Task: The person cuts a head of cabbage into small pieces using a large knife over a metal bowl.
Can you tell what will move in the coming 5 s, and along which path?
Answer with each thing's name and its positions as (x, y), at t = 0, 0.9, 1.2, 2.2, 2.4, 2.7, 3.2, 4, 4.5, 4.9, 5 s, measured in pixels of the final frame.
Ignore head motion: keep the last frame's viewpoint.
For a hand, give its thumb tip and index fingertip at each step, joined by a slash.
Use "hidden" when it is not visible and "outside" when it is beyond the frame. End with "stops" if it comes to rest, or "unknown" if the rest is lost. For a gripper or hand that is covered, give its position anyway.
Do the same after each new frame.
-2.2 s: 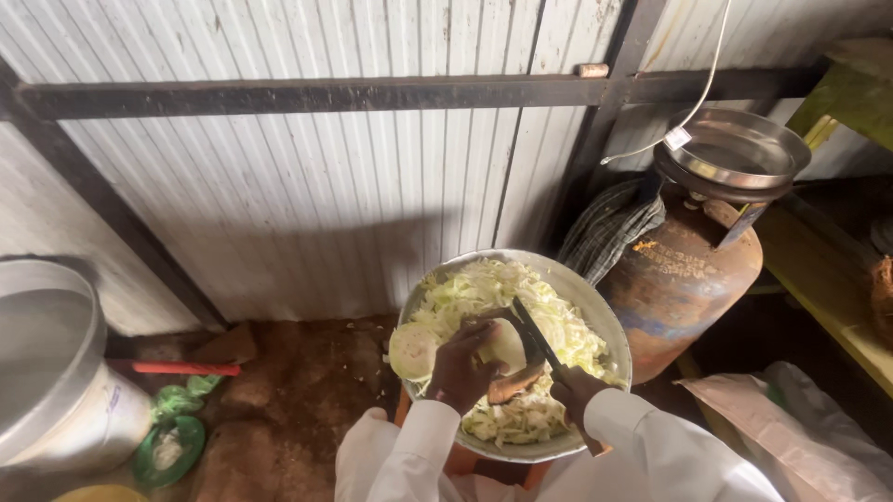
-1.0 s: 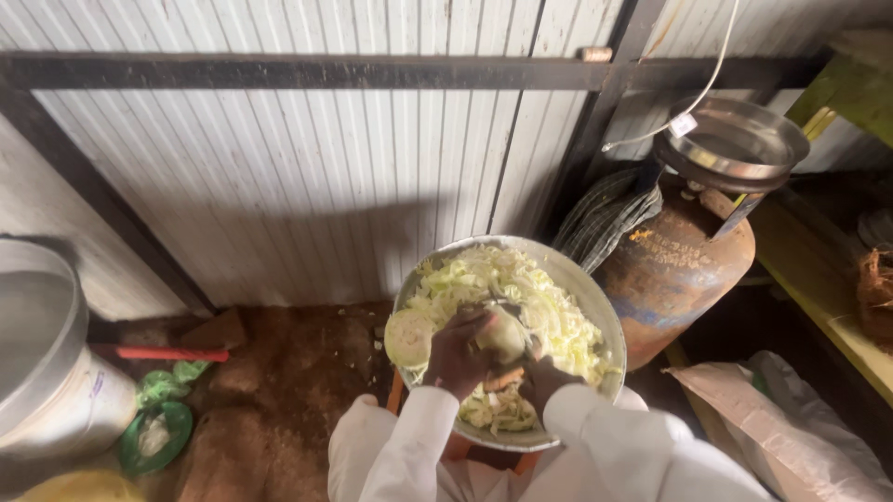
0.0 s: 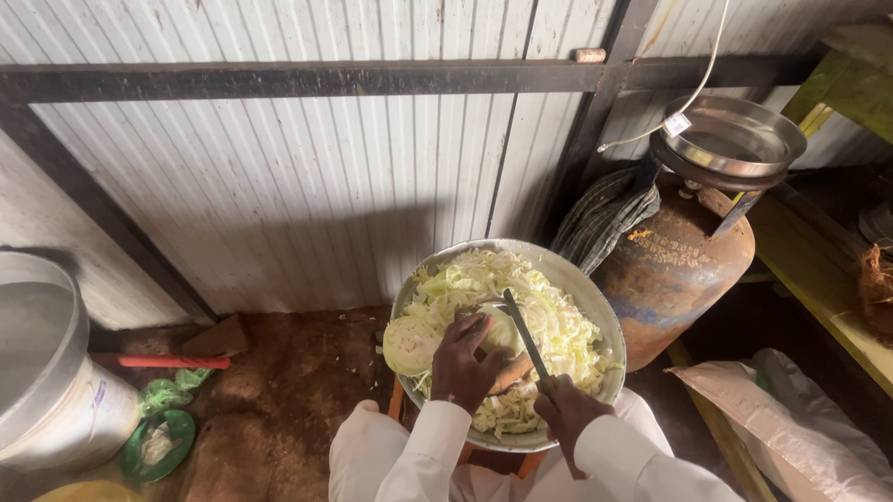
large dark-bladed knife: (536, 360) (542, 375) (560, 363) (524, 361) (530, 372) (543, 371) (527, 351) (526, 353) (521, 354) (511, 329) (519, 334)
right hand: (537, 395)/(544, 389) (558, 415)/(558, 405) (569, 400)/(569, 399) (522, 393)/(526, 384) (530, 405)/(535, 401) (556, 419)/(564, 413) (535, 397)/(544, 392) (520, 380)/(531, 370) (538, 393)/(545, 390) (522, 359)/(537, 359) (522, 365)/(525, 362)

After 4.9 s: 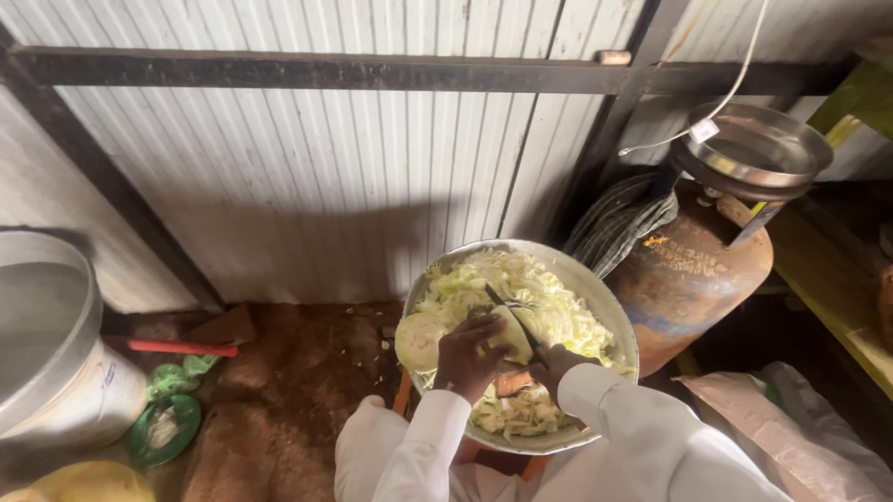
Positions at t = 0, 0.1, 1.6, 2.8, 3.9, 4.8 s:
large dark-bladed knife: (527, 336) (535, 341) (537, 361) (557, 372) (537, 345) (543, 352)
right hand: (537, 367)/(552, 367) (537, 373)/(540, 370) (534, 394)/(539, 383) (563, 402)/(573, 403) (540, 382)/(551, 376) (549, 392)/(551, 383)

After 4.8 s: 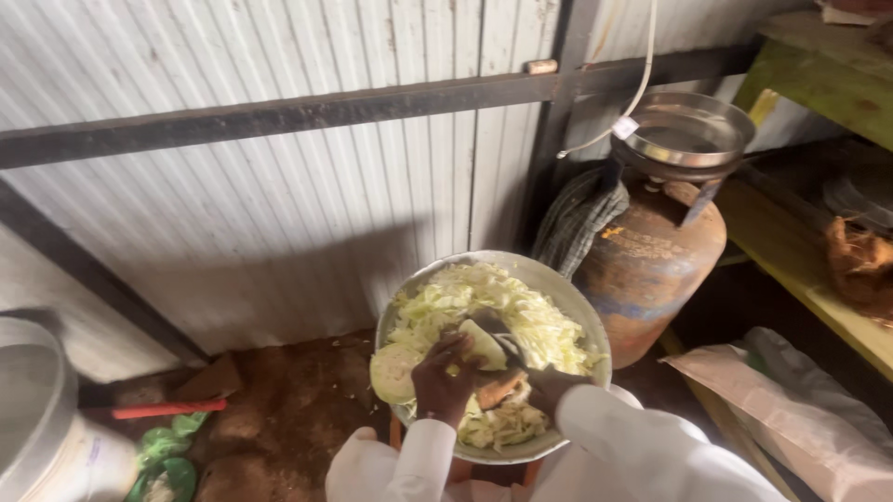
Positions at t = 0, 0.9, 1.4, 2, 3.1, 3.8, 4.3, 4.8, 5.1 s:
large dark-bladed knife: (516, 357) (544, 371) (540, 372) (552, 389) (534, 378) (535, 375) (526, 368) (544, 389) (565, 392)
right hand: (527, 396)/(529, 387) (555, 403)/(555, 396) (545, 407)/(558, 392) (573, 438)/(580, 420) (542, 417)/(545, 414) (543, 416)/(547, 411) (537, 402)/(538, 403) (565, 436)/(574, 422) (580, 428)/(584, 413)

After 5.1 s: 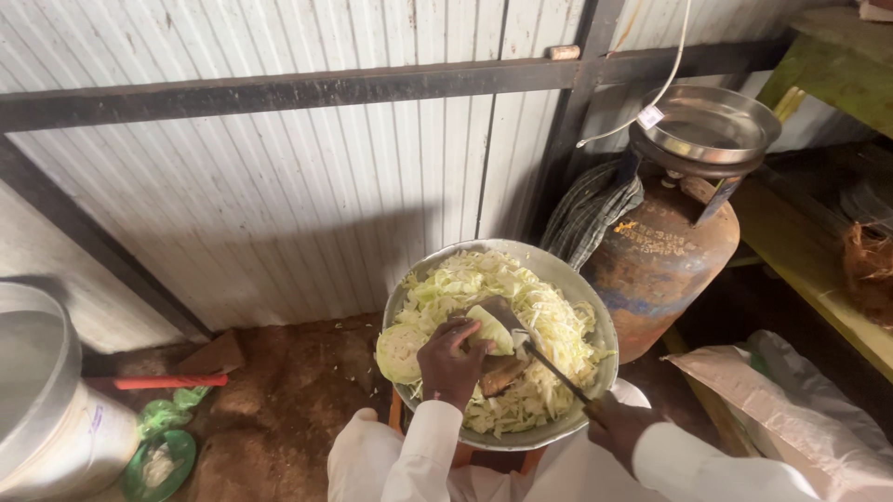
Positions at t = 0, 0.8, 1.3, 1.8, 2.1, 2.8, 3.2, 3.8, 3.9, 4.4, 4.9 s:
large dark-bladed knife: (567, 382) (574, 378) (581, 380) (561, 381) (577, 377) (584, 368) (557, 355) (557, 359) (560, 365) (549, 368) (544, 366)
right hand: (580, 418)/(584, 404) (601, 426)/(604, 415) (603, 416)/(619, 402) (588, 421)/(600, 402) (611, 422)/(605, 408) (619, 419)/(625, 407) (569, 397)/(571, 393) (569, 404)/(581, 404) (571, 407)/(579, 406) (570, 411)/(578, 419) (555, 406)/(554, 399)

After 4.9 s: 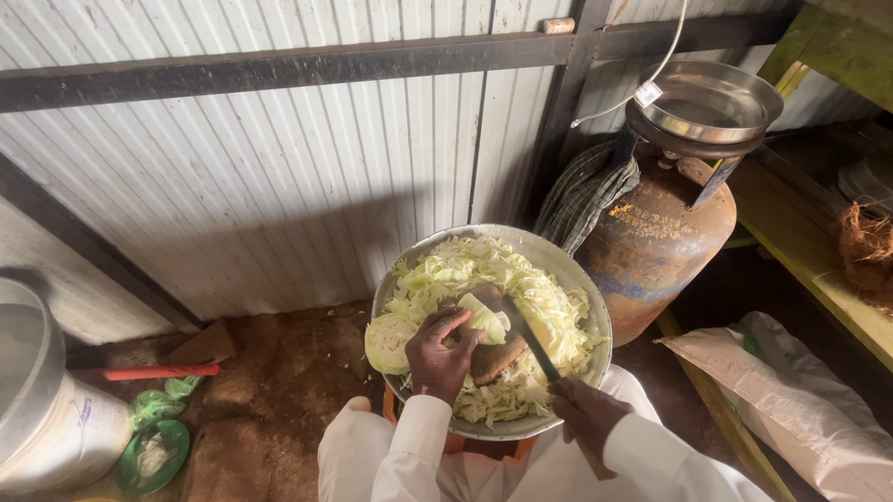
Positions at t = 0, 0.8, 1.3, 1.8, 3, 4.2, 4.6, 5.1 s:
large dark-bladed knife: (541, 357) (528, 353) (532, 355) (531, 354) (513, 330) (524, 343) (542, 369) (575, 385)
small white cabbage core piece: hidden hidden hidden hidden hidden hidden (506, 324) (535, 331)
right hand: (552, 398)/(551, 391) (535, 396)/(548, 383) (546, 407)/(562, 401) (560, 429)/(554, 396) (527, 374)/(539, 370) (540, 387)/(545, 380) (569, 423)/(581, 417) (600, 442)/(609, 441)

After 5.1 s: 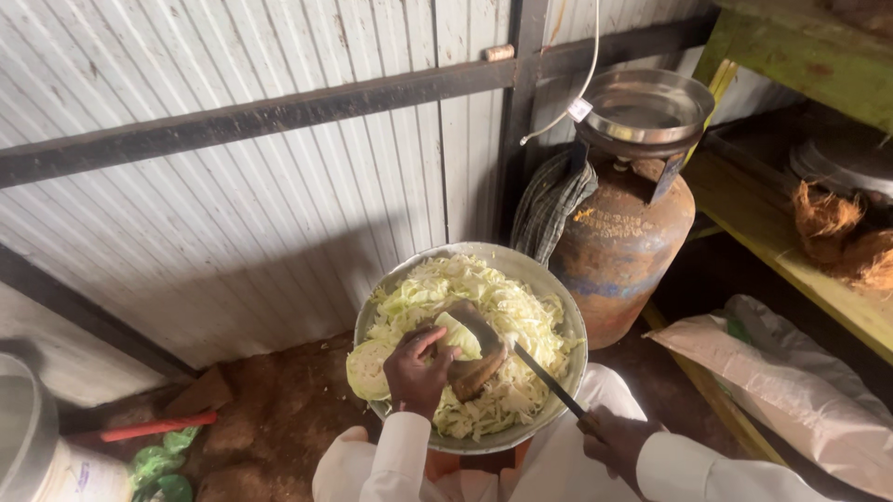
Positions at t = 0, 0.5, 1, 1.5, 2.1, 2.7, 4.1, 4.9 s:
large dark-bladed knife: (555, 388) (538, 385) (544, 395) (553, 396) (537, 365) (545, 382) (495, 358) (495, 351)
cabbage wedge: (456, 337) (463, 335) (469, 324) (469, 324) (469, 324) (469, 324) (448, 326) (442, 329)
small white cabbage core piece: (509, 340) (495, 329) (493, 334) (489, 333) hidden hidden hidden hidden
left hand: (455, 349)/(441, 327) (468, 350)/(446, 315) (488, 333)/(498, 318) (481, 329)/(491, 321) (459, 333)/(461, 341) (398, 322)/(413, 319) (453, 347)/(451, 312) (449, 346)/(450, 316)
right hand: (583, 441)/(593, 439) (562, 438)/(571, 440) (577, 455)/(583, 444) (580, 456)/(581, 449) (545, 415)/(549, 418) (551, 439)/(557, 438) (504, 403)/(508, 397) (503, 394)/(510, 392)

